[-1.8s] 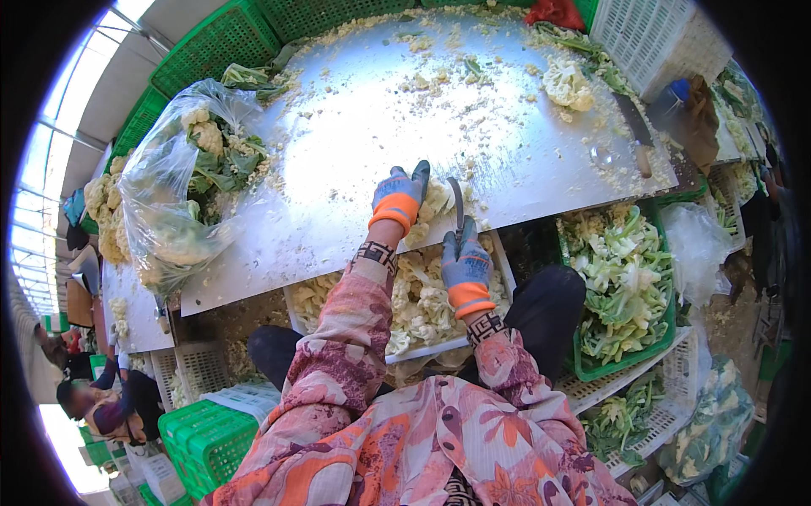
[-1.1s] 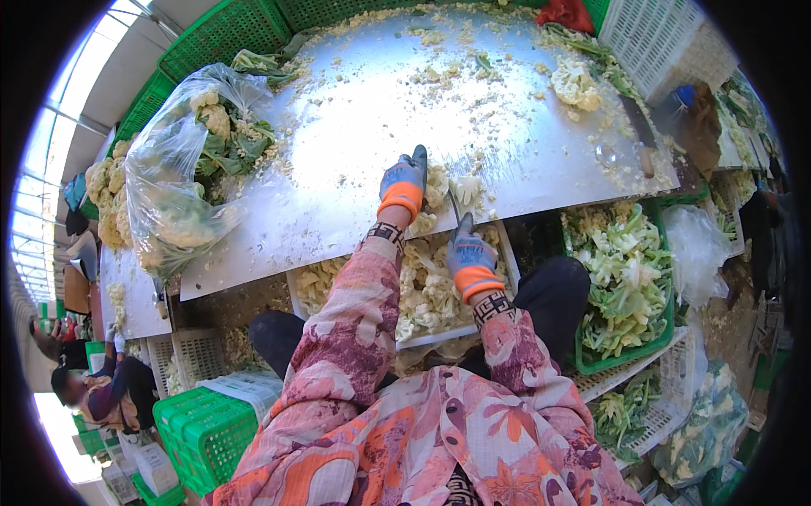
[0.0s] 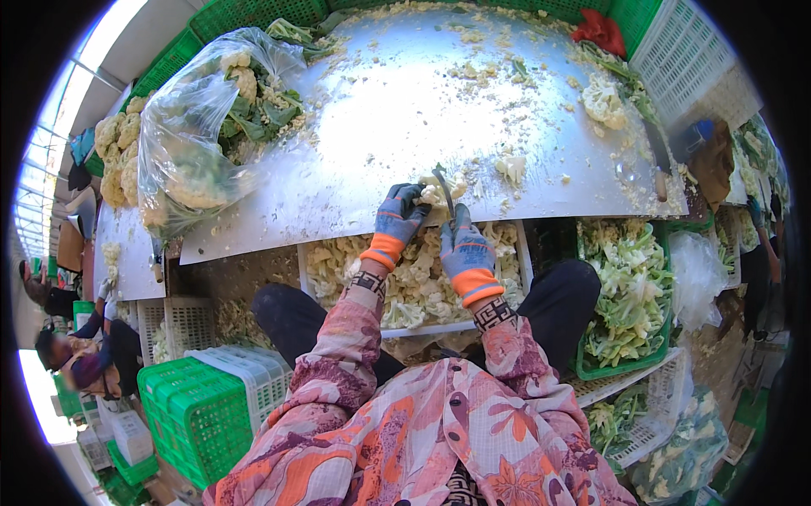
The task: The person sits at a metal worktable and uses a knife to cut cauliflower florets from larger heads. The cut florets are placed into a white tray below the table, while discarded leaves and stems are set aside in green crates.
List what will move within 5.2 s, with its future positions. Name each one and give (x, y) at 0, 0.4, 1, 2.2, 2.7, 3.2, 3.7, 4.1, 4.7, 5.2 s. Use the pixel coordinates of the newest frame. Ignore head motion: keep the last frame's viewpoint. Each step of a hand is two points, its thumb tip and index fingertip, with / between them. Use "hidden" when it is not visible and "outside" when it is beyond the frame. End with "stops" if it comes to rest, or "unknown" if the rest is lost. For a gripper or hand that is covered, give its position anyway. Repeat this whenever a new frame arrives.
small curved knife: (447, 199) (420, 203) (437, 210) hidden (465, 263) (450, 259) (442, 259) (437, 263) (485, 250) (473, 265)
cauliflower chunk: (437, 194) (427, 196) (437, 208) (460, 224) (428, 228) (421, 224) (416, 229) (421, 256) hidden hidden
left hand: (425, 207)/(421, 190) (403, 213)/(405, 198) (417, 218)/(421, 204) (465, 230)/(451, 199) (410, 226)/(411, 216) (408, 233)/(411, 227) (404, 234)/(404, 230) (414, 256)/(415, 250) (404, 259)/(399, 237) (422, 271)/(415, 241)
right hand: (446, 228)/(462, 205) (419, 231)/(438, 205) (441, 250)/(459, 216) (453, 274)/(469, 249) (465, 296)/(474, 271) (451, 291)/(463, 261) (441, 291)/(455, 264) (435, 290)/(448, 272) (472, 274)/(484, 262) (467, 301)/(484, 275)

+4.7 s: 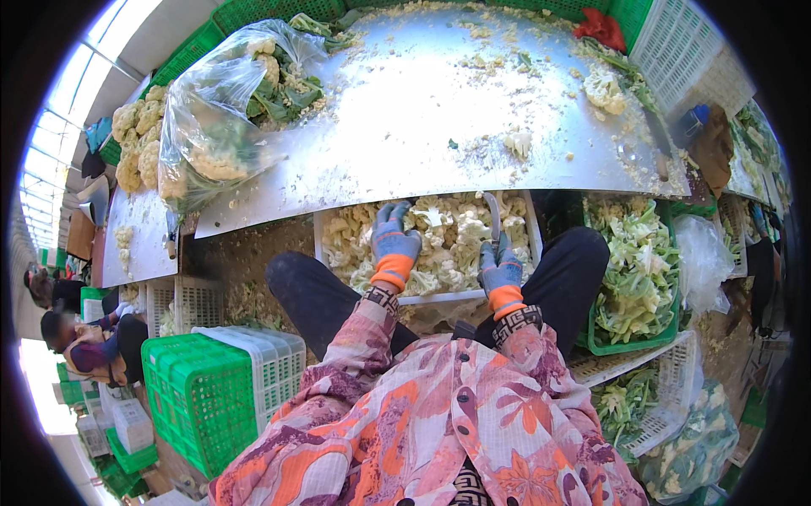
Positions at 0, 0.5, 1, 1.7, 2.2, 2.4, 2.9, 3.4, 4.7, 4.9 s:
small curved knife: (494, 223) (483, 236) (542, 165) (623, 172) (602, 166) (590, 162) (590, 165) (602, 171) (494, 173) (505, 177)
partial cauliflower head: (604, 90) (604, 90) (604, 90) (604, 90) (604, 90) (604, 90) (604, 90) (564, 95) (519, 139) (516, 140)
small cauliflower bit: (572, 92) (572, 92) (572, 92) (572, 92) (578, 106) (539, 122) hidden hidden hidden hidden
left hand: (416, 231)/(411, 210) (433, 245)/(427, 216) (474, 201)/(462, 161) (620, 139)/(618, 115) (572, 117)/(578, 101) (541, 144)/(544, 126) (563, 111)/(590, 95) (565, 94)/(552, 80) (490, 134)/(500, 116) (505, 133)/(494, 100)
right hand: (482, 246)/(493, 236) (478, 270)/(494, 246) (532, 183)/(543, 178) (599, 174)/(603, 171) (581, 172)/(587, 169) (575, 168)/(580, 167) (574, 171)/(579, 167) (585, 175)/(587, 172) (491, 178)/(492, 183) (488, 179)/(495, 187)

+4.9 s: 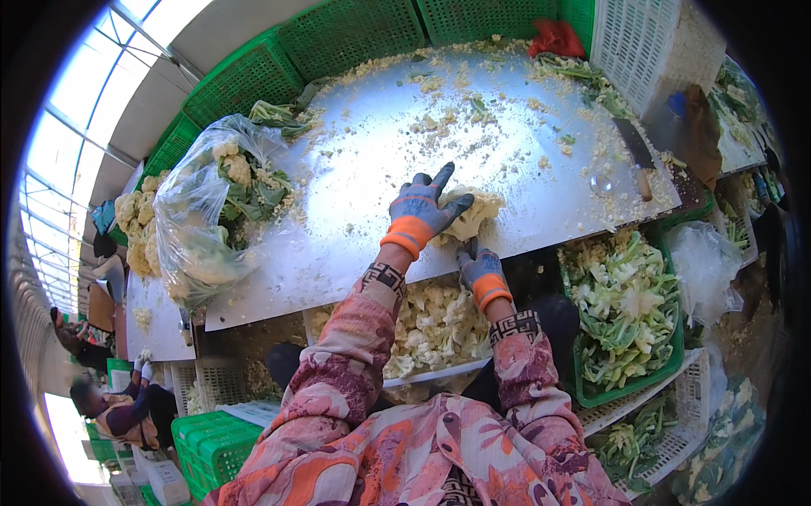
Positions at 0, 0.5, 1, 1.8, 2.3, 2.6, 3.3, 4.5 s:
small curved knife: (474, 243) (498, 239) (467, 227) (484, 235) (425, 228) (401, 234) (423, 230) (402, 254)
partial cauliflower head: (469, 213) (448, 212) (452, 206) (465, 215) stops
left hand: (458, 206)/(442, 171) (442, 194)/(420, 175) (447, 195)/(429, 178) (384, 218)/(383, 215) (388, 247)/(375, 227) (391, 249)/(379, 228) (393, 247)/(380, 226) (385, 246)/(379, 235)
right hand: (456, 251)/(467, 253) (484, 261)/(491, 253) (455, 250)/(472, 237) (470, 250)/(482, 243) (424, 254)/(437, 234) (405, 257)/(416, 227) (434, 253)/(436, 222) (403, 271)/(412, 250)

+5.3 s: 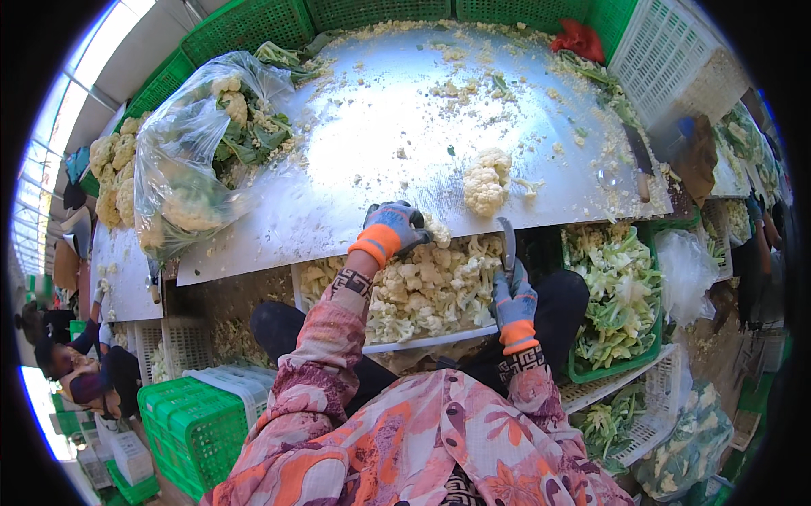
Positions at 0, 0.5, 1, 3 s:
small curved knife: (509, 248) (495, 208) (494, 217) (448, 205)
partial cauliflower head: (487, 181) (486, 174) (481, 170) (417, 192)
left hand: (429, 233)/(420, 216) (486, 210)/(481, 167) (457, 173)/(448, 158) (416, 194)/(400, 174)
right hand: (493, 273)/(506, 260) (487, 224)/(500, 223) (481, 240)/(498, 226) (446, 228)/(459, 213)

